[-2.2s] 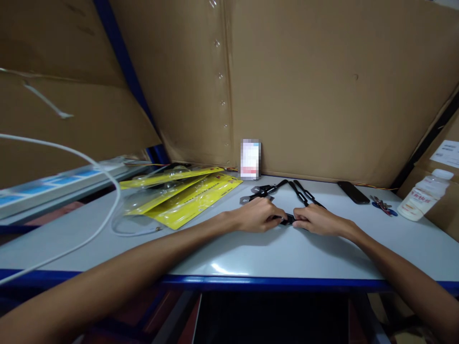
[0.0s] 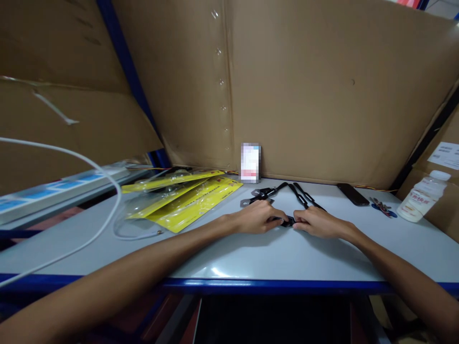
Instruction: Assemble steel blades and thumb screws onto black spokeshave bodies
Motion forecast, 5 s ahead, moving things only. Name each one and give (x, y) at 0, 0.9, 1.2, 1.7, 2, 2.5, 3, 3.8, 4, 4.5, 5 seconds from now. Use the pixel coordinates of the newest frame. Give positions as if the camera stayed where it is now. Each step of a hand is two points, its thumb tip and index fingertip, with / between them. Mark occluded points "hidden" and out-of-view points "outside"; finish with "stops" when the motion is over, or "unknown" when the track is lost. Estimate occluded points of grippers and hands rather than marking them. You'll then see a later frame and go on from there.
left hand: (282, 222)/(289, 223) (278, 225)/(283, 224) (278, 224)/(283, 221) (284, 224)/(278, 224) (285, 223)/(279, 222) (285, 220)/(278, 219) (271, 203)/(269, 206) (283, 223)/(280, 224) (283, 223)/(281, 226) (285, 223)/(282, 226) (285, 233)/(282, 236)
right hand: (296, 226)/(300, 229) (295, 226)/(298, 228) (295, 226)/(298, 228) (295, 226)/(299, 228) (296, 226)/(298, 228) (295, 226)/(298, 228) (296, 225)/(298, 229) (295, 225)/(299, 228) (295, 224)/(299, 226) (295, 226)/(298, 227) (306, 223)/(310, 227)

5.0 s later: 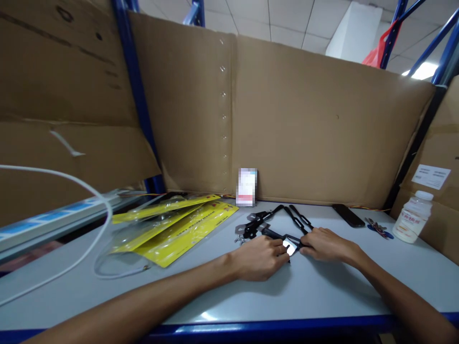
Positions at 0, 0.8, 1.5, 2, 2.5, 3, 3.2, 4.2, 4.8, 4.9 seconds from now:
black spokeshave body: (290, 241) (299, 235) (293, 224) (305, 228) (307, 225) (314, 229) stops
black spokeshave body: (303, 220) (303, 220) (300, 216) (306, 219) (316, 221) (322, 222) (326, 223) (311, 225) (276, 256) (277, 256)
black spokeshave body: (264, 216) (264, 216) (271, 213) (281, 215) stops
steel blade: (290, 247) (294, 241) (297, 235) stops
left hand: (282, 262)/(279, 264) (277, 252)/(271, 249) (272, 233)/(265, 217) (287, 251)/(284, 225) (295, 260)/(296, 231) (286, 245)/(280, 224) (286, 246)/(285, 224) (265, 231)/(267, 219) (244, 235)/(253, 236) (245, 232)/(253, 236)
right hand: (303, 249)/(307, 253) (316, 223)/(321, 228) (299, 237)/(293, 223) (326, 233)/(315, 233) (312, 228)/(310, 225) (335, 229)/(327, 227) (338, 229)/(330, 225) (315, 234)/(327, 230) (291, 261)/(296, 259) (293, 259)/(299, 259)

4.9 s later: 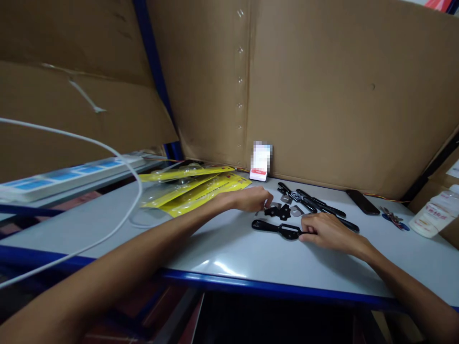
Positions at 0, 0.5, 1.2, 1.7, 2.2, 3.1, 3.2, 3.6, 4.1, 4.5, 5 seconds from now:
black spokeshave body: (289, 231) (291, 229) (297, 228) (295, 231) (303, 235) (300, 241) (300, 241) (299, 238) (298, 235) (295, 238) (296, 238)
steel blade: (296, 211) (296, 211) (307, 218) (314, 222) (305, 219) (300, 225) (300, 227) (299, 237) (300, 239) (296, 241) (297, 242)
left hand: (258, 206)/(265, 210) (277, 204)/(278, 202) (292, 227)/(287, 224) (291, 232)/(287, 228) (295, 238)/(294, 231) (298, 251)/(280, 238) (298, 253)/(280, 239) (299, 247)/(282, 236) (298, 249)/(278, 238) (295, 252)/(276, 239) (293, 253)/(277, 239)
right hand: (303, 236)/(309, 237) (304, 236)/(312, 236) (309, 224)/(303, 215) (316, 230)/(313, 217) (301, 222)/(305, 218) (297, 218)/(291, 221) (297, 220)/(292, 224) (295, 228)/(293, 226) (302, 249)/(292, 222) (300, 252)/(290, 228) (302, 250)/(289, 227)

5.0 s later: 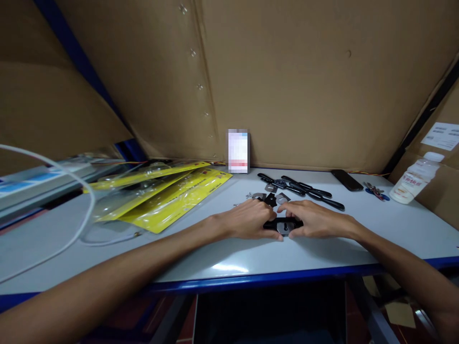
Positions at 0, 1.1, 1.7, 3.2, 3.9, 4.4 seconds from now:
black cap plate: (270, 201) (270, 201) (269, 197) (286, 223) stops
left hand: (282, 239)/(265, 228) (284, 229)/(265, 228) (285, 229)/(267, 227) (284, 234)/(266, 228) (283, 222)/(267, 228) (282, 221)/(268, 227)
right hand: (290, 235)/(275, 215) (292, 199)/(288, 200) (276, 206)/(274, 203) (287, 231)/(283, 214) (288, 237)/(287, 221) (289, 239)/(288, 221)

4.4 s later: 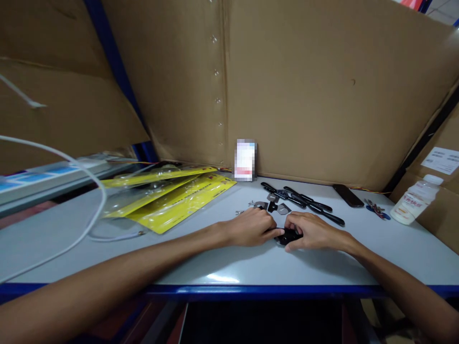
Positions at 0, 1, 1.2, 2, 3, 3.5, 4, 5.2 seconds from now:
black spokeshave body: (288, 235) (285, 236) (285, 236) (285, 222) (285, 223) (284, 221) (283, 220) (283, 228)
black cap plate: (288, 236) (285, 237) (285, 237) (285, 224) (285, 225) (284, 223) (283, 224) (283, 229)
left hand: (282, 232)/(267, 238) (281, 238)/(265, 237) (281, 238)/(264, 238) (278, 225)/(272, 226) (278, 224)/(271, 226) (277, 224)/(270, 225) (276, 224)/(269, 228) (280, 236)/(275, 226)
right hand: (287, 252)/(287, 233) (288, 251)/(287, 233) (288, 250)/(289, 236) (290, 229)/(286, 225) (289, 215)/(289, 221) (290, 217)/(288, 222) (287, 219)/(280, 216) (288, 231)/(284, 226)

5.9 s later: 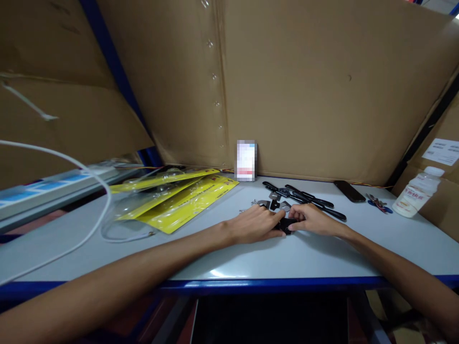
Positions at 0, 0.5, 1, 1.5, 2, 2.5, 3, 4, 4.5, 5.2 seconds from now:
silver thumb screw: hidden hidden (244, 210) (254, 202) (284, 215) (286, 214) (287, 215) (292, 206) (294, 204) (291, 208)
left hand: (286, 233)/(278, 221) (269, 193)/(265, 191) (241, 212)/(235, 214) (249, 203)/(245, 208) (283, 217)/(279, 223) (283, 215)/(279, 222) (287, 215)/(282, 222) (285, 227)/(287, 213) (276, 193)/(272, 187) (256, 173)/(239, 164)
right hand: (290, 228)/(290, 222) (289, 229)/(289, 223) (288, 229)/(288, 222) (288, 229)/(287, 223) (289, 228)/(286, 221) (291, 214)/(287, 209) (288, 219)/(293, 219) (293, 206)/(295, 211) (295, 205)/(296, 208) (292, 209)/(292, 211)

